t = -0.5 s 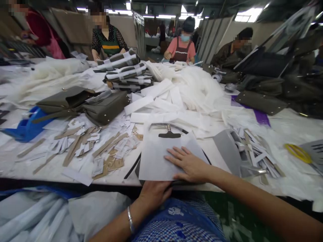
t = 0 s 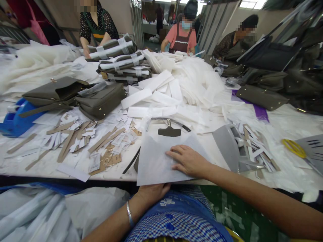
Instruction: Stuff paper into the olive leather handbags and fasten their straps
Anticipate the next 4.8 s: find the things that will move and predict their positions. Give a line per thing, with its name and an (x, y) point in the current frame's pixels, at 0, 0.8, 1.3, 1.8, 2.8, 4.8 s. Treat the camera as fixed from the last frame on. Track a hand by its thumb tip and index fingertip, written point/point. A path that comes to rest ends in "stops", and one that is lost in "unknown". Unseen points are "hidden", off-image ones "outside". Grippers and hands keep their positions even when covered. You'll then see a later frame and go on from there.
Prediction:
white tissue paper sheet: (169, 158) (174, 160) (175, 158) (176, 158) (176, 149) (151, 119)
left hand: (169, 181)/(173, 169) (173, 189)/(175, 185) (170, 168)/(172, 152) (170, 169)/(173, 155) (168, 172)/(173, 155) unknown
right hand: (171, 167)/(166, 154) (169, 169)/(165, 152) (174, 166)/(170, 149) (178, 166)/(174, 161) (178, 166)/(171, 153) unknown

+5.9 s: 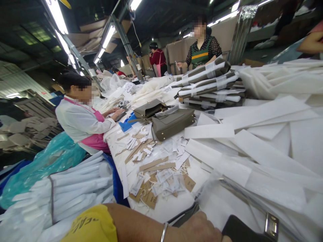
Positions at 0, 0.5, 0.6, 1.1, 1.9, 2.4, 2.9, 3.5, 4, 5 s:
white tissue paper sheet: (217, 220) outside outside outside outside stops

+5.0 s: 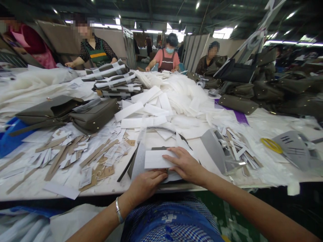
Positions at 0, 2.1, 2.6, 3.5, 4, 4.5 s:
flat white foam strip: (161, 159) hidden hidden (168, 160) stops
rolled white foam tube: hidden hidden outside (179, 188) (177, 180) (170, 182)
right hand: (171, 167)/(163, 156) outside outside (223, 176)/(214, 166) (206, 182)/(199, 179) (195, 180)/(189, 171)

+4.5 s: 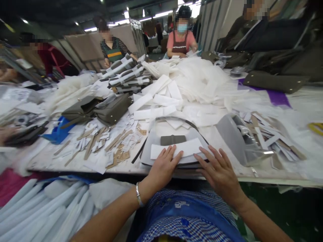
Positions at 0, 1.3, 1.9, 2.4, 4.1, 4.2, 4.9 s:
olive leather handbag: (173, 149) (169, 148) (159, 133) (154, 131) (164, 137) (162, 141) (173, 153)
white tissue paper sheet: (173, 153) (163, 152) (145, 136) (142, 131) (148, 141) (152, 143) (172, 158)
flat white foam strip: (177, 149) (168, 150) (141, 140) (137, 137) (146, 141) (156, 142) (174, 155)
rolled white foam tube: (177, 167) (186, 163) (161, 143) (153, 137) (174, 142) (181, 151) (163, 173)
thin white paper band: hidden hidden hidden hidden (197, 180) (198, 181) (192, 172)
left hand: (171, 164)/(182, 152) (176, 162)/(181, 151) (156, 148)/(147, 135) (151, 145)/(139, 133) (160, 150)/(159, 136) (164, 153)/(168, 141) (183, 169)/(189, 158)
right hand: (203, 167)/(195, 158) (207, 161)/(207, 150) (204, 137)/(200, 132) (210, 114)/(208, 109) (180, 143)/(179, 136) (187, 138)/(183, 134) (188, 129)/(186, 128)

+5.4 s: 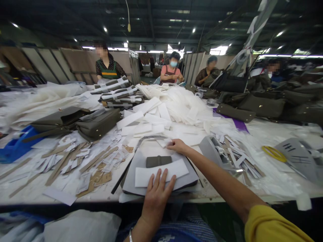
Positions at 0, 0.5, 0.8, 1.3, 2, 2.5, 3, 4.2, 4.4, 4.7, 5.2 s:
olive leather handbag: (159, 171) (155, 170) (153, 167) (153, 167) (154, 169) (154, 168) stops
white tissue paper sheet: (158, 176) (154, 174) (152, 171) (150, 171) (153, 173) (153, 172) (155, 172) stops
flat white foam strip: (161, 174) (158, 172) (155, 167) (155, 169) (156, 170) (156, 169) (157, 168) stops
thin white paper band: (169, 145) (179, 157) (180, 184) (182, 187) (182, 186) (181, 188) (182, 190) (180, 192) (180, 194) (182, 197) (178, 180)
left hand: (170, 189)/(176, 176) (164, 184)/(172, 173) (161, 179)/(169, 169) (165, 183)/(175, 170) (174, 186)/(177, 174) (173, 187)/(177, 175) (172, 186)/(178, 174) (175, 183)/(177, 171) (175, 182)/(177, 171) (174, 182)/(177, 171) (172, 182)/(176, 173)
right hand: (167, 148)/(168, 148) (178, 158)/(172, 157) (182, 179)/(170, 171) (181, 182)/(171, 175) (165, 158)/(162, 153) (173, 162)/(169, 160) (191, 195)/(189, 187) (188, 200)/(180, 196) (189, 203)/(180, 201) (192, 217)/(183, 215) (184, 180)/(177, 182)

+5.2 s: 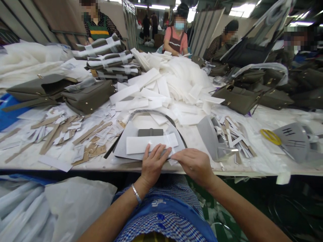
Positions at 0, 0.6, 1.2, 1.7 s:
thin white paper band: (172, 156) (169, 143) stops
right hand: (178, 156)/(171, 157) (167, 142)/(169, 140) (227, 136)/(226, 138) (249, 134)/(236, 137)

